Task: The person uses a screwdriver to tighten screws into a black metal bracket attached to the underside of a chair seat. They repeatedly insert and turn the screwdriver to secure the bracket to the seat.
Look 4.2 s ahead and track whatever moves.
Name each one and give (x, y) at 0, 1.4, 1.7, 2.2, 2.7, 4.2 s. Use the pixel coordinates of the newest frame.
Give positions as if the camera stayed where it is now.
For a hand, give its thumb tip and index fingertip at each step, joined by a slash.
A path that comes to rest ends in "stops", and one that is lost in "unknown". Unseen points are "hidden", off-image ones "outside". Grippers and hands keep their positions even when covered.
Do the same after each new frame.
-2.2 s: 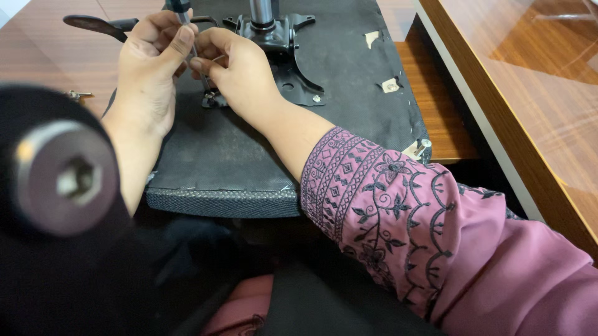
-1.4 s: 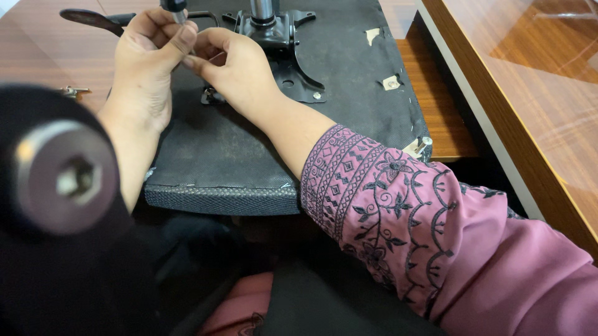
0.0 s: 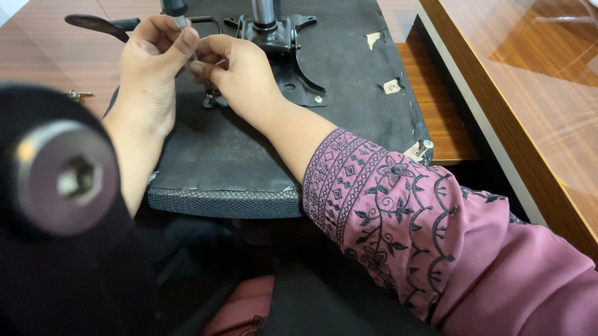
black-handled screwdriver: (180, 21) (154, 32) (171, 36) (157, 32) (127, 28) (154, 61)
left hand: (191, 33)/(183, 31) (164, 33)/(180, 44) (171, 39)/(190, 51) (154, 34)/(177, 48) (130, 32)/(146, 32) (183, 78)/(177, 80)
right hand: (195, 68)/(191, 55) (202, 101)/(206, 89) (207, 97)/(207, 88) (206, 96)/(209, 82) (208, 100)/(208, 85) (212, 97)/(207, 90)

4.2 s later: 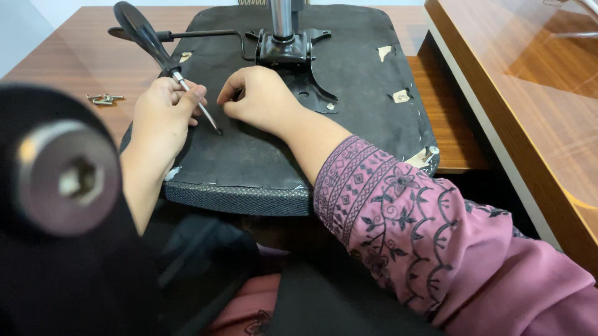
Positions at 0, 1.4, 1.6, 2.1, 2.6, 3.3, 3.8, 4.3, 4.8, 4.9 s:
black-handled screwdriver: (176, 74) (178, 75) (180, 74) (181, 75) (183, 73) (195, 73) (220, 74) (210, 77) (214, 75) (223, 71)
small silver screw: hidden hidden hidden hidden hidden hidden (214, 94) (187, 96) (165, 97) (121, 94)
left hand: (202, 90)/(196, 91) (201, 90)/(198, 90) (201, 90)/(198, 90) (203, 91)/(201, 93) (206, 91)/(202, 94) (209, 93)/(210, 86) (221, 103)/(220, 83) (198, 97)/(203, 87) (158, 97)/(156, 80) (124, 100)/(121, 86)
right hand: (228, 108)/(223, 101) (224, 90)/(218, 81) (220, 92)/(217, 83) (219, 99)/(214, 93) (213, 101)/(213, 93) (215, 89)/(215, 88) (212, 78)/(216, 94) (206, 78)/(202, 96) (205, 82)/(206, 92) (212, 80)/(212, 88)

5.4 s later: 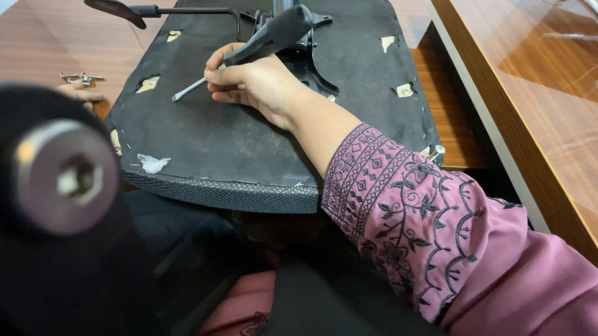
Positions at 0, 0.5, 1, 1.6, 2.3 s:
black-handled screwdriver: (227, 63) (238, 65) (289, 52) (342, 27) (346, 19)
left hand: (100, 112)/(99, 102) (101, 58)/(96, 45) (278, 92)/(268, 81) (317, 91)/(316, 68) (321, 96)/(323, 83)
right hand: (206, 74)/(210, 71) (225, 77)/(229, 59) (277, 62)/(286, 43) (330, 35)/(342, 17) (331, 25)/(344, 8)

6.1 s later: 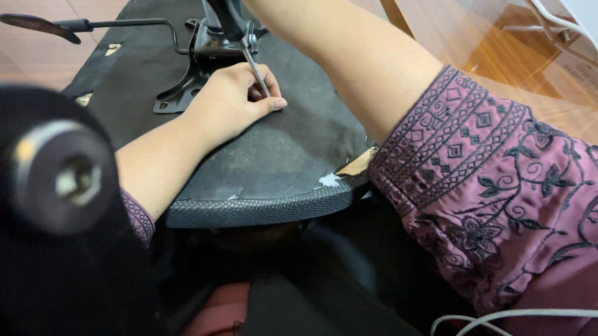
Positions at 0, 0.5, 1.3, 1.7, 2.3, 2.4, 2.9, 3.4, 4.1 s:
black-handled screwdriver: hidden (225, 43) (220, 41) (182, 30) (184, 56) (184, 58) (179, 58) (181, 58) (203, 49)
left hand: (284, 104)/(272, 101) (227, 42)/(219, 12) (225, 32)/(215, 20) (185, 12)/(179, 10) (191, 46)/(175, 59) (190, 50)/(175, 67) (186, 48)/(169, 63) (188, 47)/(171, 63) (211, 32)/(209, 26)

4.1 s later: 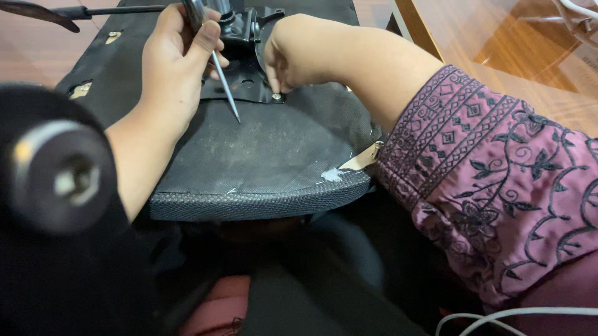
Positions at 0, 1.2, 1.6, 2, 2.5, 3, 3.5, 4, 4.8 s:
black-handled screwdriver: (206, 41) (246, 23) (259, 15) (266, 12) (263, 13) (273, 13) (274, 18) (273, 24) (275, 42)
left hand: (214, 23)/(212, 17) (252, 23)/outside (269, 27)/outside (274, 30)/outside (275, 30)/outside (280, 32)/(276, 1) (282, 33)/(282, 31) (280, 34)/(281, 34) (280, 36)/(283, 37)
right hand: (291, 86)/(279, 89) (270, 86)/(274, 77) (263, 78)/(278, 69) (271, 71)/(282, 67) (270, 70)/(281, 67) (272, 73)/(283, 73) (269, 75)/(280, 74) (269, 76)/(278, 76) (269, 79)/(278, 77)

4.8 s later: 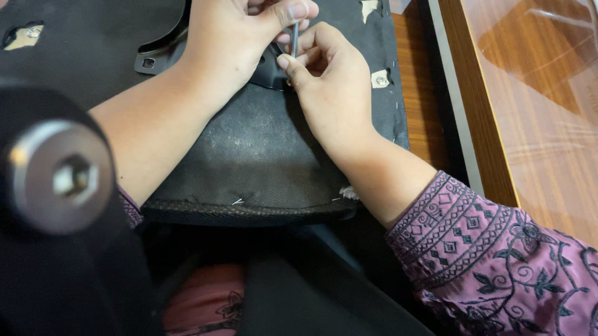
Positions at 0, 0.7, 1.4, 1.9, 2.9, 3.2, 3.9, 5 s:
black-handled screwdriver: (297, 11) (289, 16) (284, 11) outside outside outside outside outside
small silver screw: (290, 82) (288, 83) (286, 90) (284, 82) (278, 75) (280, 78) (280, 81) hidden
left hand: (305, 5)/(308, 6) outside outside outside (279, 13)/outside (281, 14)/outside (282, 26)/outside (293, 74)/(287, 62)
right hand: (281, 60)/(294, 59) (277, 59)/(288, 59) (284, 73)/(288, 63) (280, 66)/(289, 61) (272, 60)/(288, 55) (275, 57)/(288, 42) outside outside

